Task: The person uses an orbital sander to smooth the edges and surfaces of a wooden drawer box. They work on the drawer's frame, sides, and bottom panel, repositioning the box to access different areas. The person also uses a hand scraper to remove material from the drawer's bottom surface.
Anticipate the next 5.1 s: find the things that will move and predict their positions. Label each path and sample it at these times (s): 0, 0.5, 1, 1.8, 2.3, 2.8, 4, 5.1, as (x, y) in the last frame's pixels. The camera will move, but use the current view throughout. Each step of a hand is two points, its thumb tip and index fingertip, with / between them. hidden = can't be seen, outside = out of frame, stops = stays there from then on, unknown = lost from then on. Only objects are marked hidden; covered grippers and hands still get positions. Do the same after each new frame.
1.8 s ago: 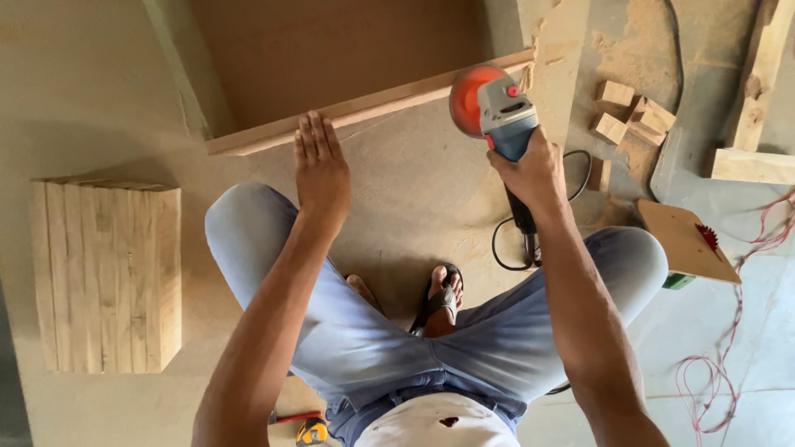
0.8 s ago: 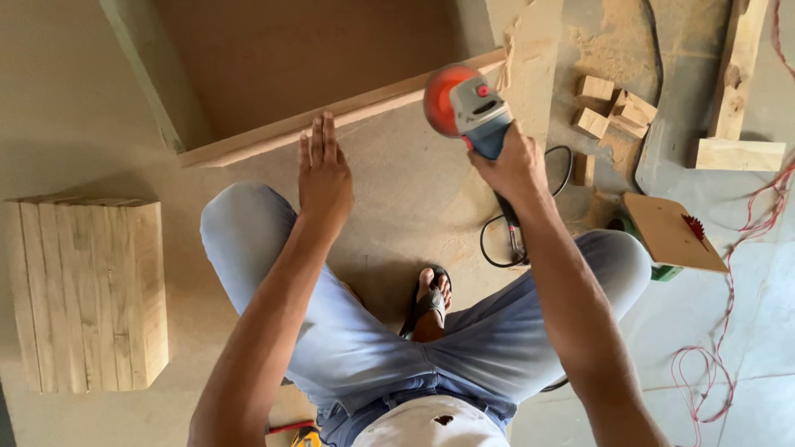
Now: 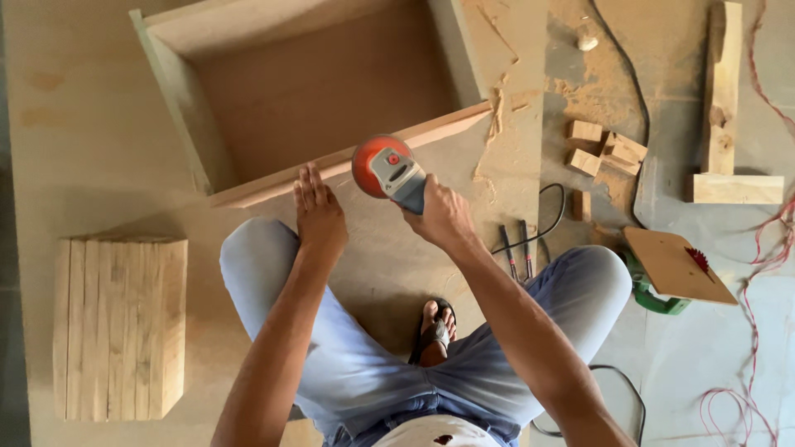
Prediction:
angle grinder sander with orange disc: (404, 184) (485, 158) (393, 177) (436, 168) (489, 150) (436, 176) (471, 163) (503, 157)
wooden drawer box: (317, 87) (302, 89) (302, 92) (307, 98) (304, 96) (309, 98) (296, 95) (285, 107)
left hand: (332, 214)/(320, 183) (336, 215)/(330, 182) (303, 228)/(274, 199) (327, 221)/(319, 189) (337, 215)/(332, 185) (342, 209)/(335, 185) (325, 172)/(321, 158) (358, 206)/(344, 164)
right hand: (403, 209)/(428, 189) (473, 180)/(504, 166) (391, 200)/(418, 180) (429, 192)/(455, 174) (477, 174)/(505, 153) (431, 200)/(461, 179) (457, 189)/(489, 172) (489, 178)/(517, 161)

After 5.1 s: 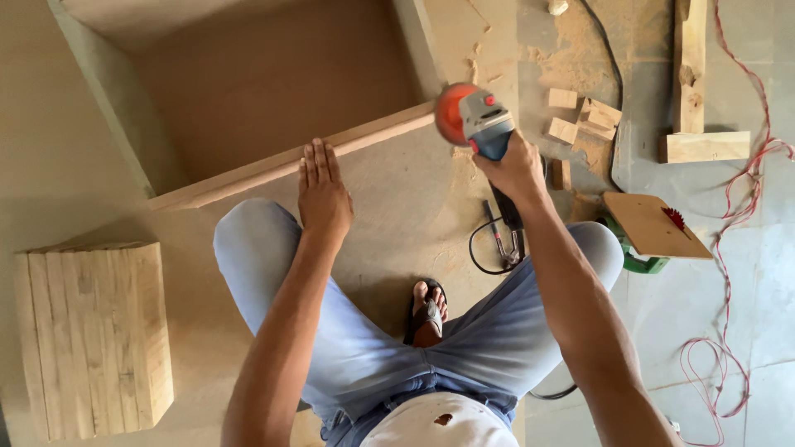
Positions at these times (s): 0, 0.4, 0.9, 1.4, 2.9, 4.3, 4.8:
angle grinder sander with orange disc: (489, 134) (430, 156) (468, 145) (499, 143) (458, 155) (463, 150) (412, 174)
wooden drawer box: (258, 87) (270, 89) (267, 89) (271, 93) (272, 92) (266, 93) (280, 92)
left hand: (342, 191)/(325, 148) (326, 197)/(326, 147) (333, 191)/(329, 147) (339, 194)/(338, 146) (332, 201)/(321, 152) (282, 194)/(255, 151) (302, 206)/(273, 165)
right hand: (476, 157)/(504, 138) (424, 183)/(453, 159) (456, 170)/(489, 152) (481, 168)/(512, 148) (447, 181)/(477, 159) (449, 180)/(477, 157) (411, 196)/(435, 168)

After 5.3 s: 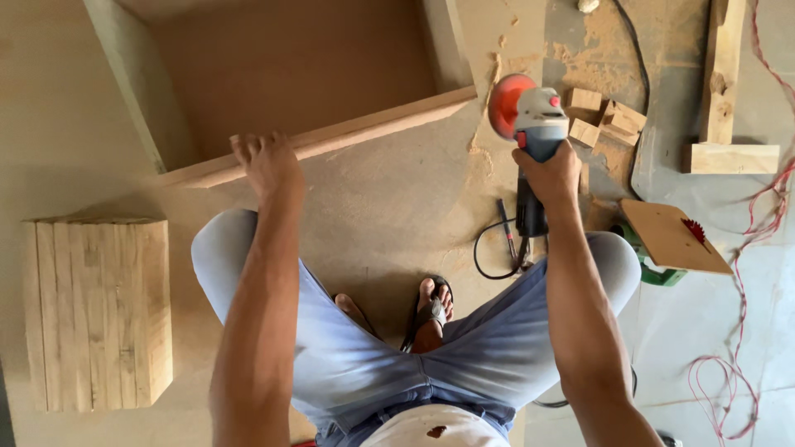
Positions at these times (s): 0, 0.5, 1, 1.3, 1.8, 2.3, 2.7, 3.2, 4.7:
angle grinder sander with orange disc: (538, 139) (511, 137) (412, 128) (323, 148) (277, 171) (456, 107) (558, 102) (593, 116) (602, 120)
wooden drawer box: (288, 70) (316, 61) (295, 63) (295, 63) (295, 63) (295, 63) (306, 66) (302, 58) (253, 57)
left hand: (281, 150)/(273, 132) (330, 134)/(330, 114) (266, 224)/(258, 210) (257, 253)/(260, 247) (261, 251)/(267, 247) (292, 194)/(288, 190) (336, 136)/(327, 118) (374, 128)/(369, 110) (446, 116)/(411, 120)
right hand: (516, 154)/(543, 145) (487, 152)/(510, 140) (401, 159)/(420, 126) (331, 179)/(348, 148) (291, 200)/(305, 167) (444, 136)/(469, 111) (537, 108)/(546, 98) (591, 111)/(577, 108) (606, 107)/(591, 103)

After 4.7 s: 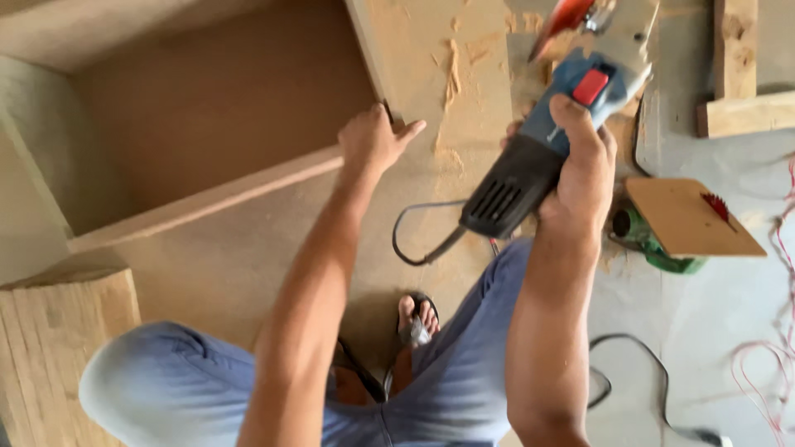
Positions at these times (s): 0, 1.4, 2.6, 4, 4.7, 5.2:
angle grinder sander with orange disc: (565, 118) (452, 119) (69, 196) (33, 185) (109, 101) (93, 192)
wooden drawer box: (199, 106) outside outside stops
right hand: (563, 105)/(552, 97) (486, 100)/(432, 92) (57, 258)/(89, 189) (42, 232)/(62, 178) (99, 159)/(128, 103) (97, 240)/(123, 183)

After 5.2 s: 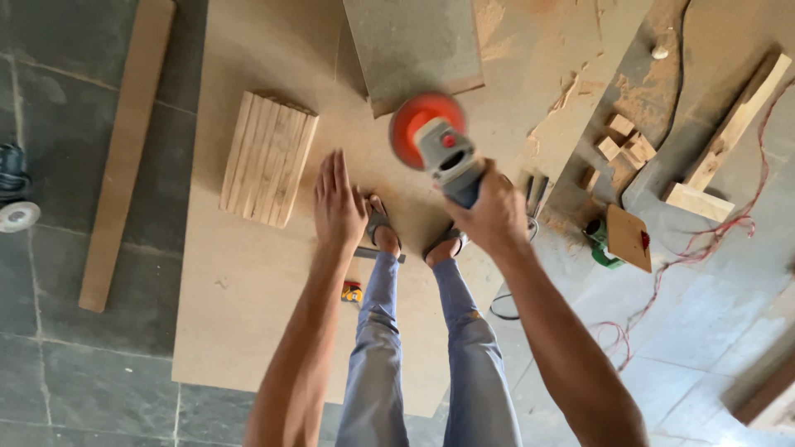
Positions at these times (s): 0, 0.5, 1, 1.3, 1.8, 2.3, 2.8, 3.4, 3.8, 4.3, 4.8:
angle grinder sander with orange disc: (452, 164) (471, 151) (529, 143) (443, 164) (526, 146) (449, 160) (549, 134) (431, 142) (554, 121) (595, 161) (673, 195)
wooden drawer box: (414, 50) (414, 50) (414, 50) (414, 50) (414, 50) (414, 50) (414, 50) (414, 50) (414, 50) (414, 50) outside
left hand: (357, 188)/(338, 152) (360, 211)/(347, 178) (359, 208)/(347, 175) (362, 209)/(348, 174) (362, 210)/(347, 176) (364, 213)/(350, 176) (362, 209)/(349, 176) (358, 210)/(344, 178) (370, 192)/(358, 158) (352, 60)/(340, 48) outside/(392, 0)
right hand: (441, 196)/(472, 170) (458, 180)/(494, 163) (505, 172)/(538, 155) (436, 194)/(467, 170) (502, 174)/(536, 152) (444, 191)/(475, 168) (520, 158)/(555, 136) (428, 174)/(458, 148) (530, 152)/(563, 131) (575, 164)/(586, 154) (652, 194)/(655, 190)

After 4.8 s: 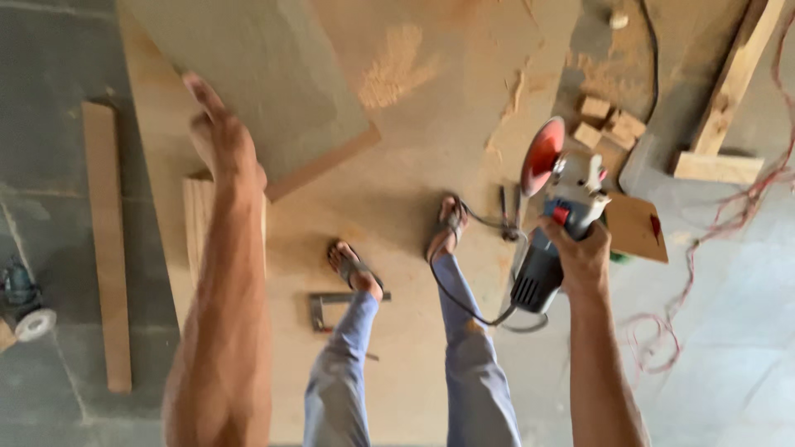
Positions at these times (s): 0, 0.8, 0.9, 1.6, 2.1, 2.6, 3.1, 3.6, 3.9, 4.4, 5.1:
angle grinder sander with orange disc: (565, 217) (676, 188) (659, 178) (545, 183) (511, 180) (467, 189) (428, 185) (395, 190) (406, 186) (452, 180) (409, 190)
wooden drawer box: (267, 81) (454, 5) (445, 15) (417, 103) (420, 111) (427, 119) (420, 129) (422, 130) (418, 131) (426, 130) (426, 130)
left hand: (203, 72)/(224, 126) (373, 32)/(375, 58) (359, 40)/(361, 63) (328, 121)/(336, 109) (339, 107)/(323, 101) (352, 140)/(350, 122) (339, 168)/(354, 145) (338, 168)/(354, 147) (337, 167)/(351, 147) (357, 185)/(368, 168) (331, 214)/(331, 192)
right hand: (542, 222)/(550, 214) (655, 187)/(657, 181) (642, 177)/(644, 169) (537, 189)/(543, 183) (501, 186)/(509, 173) (463, 188)/(467, 177) (421, 202)/(439, 188) (395, 207)/(410, 193) (404, 204)/(420, 191) (443, 197)/(461, 181) (407, 205)/(424, 194)

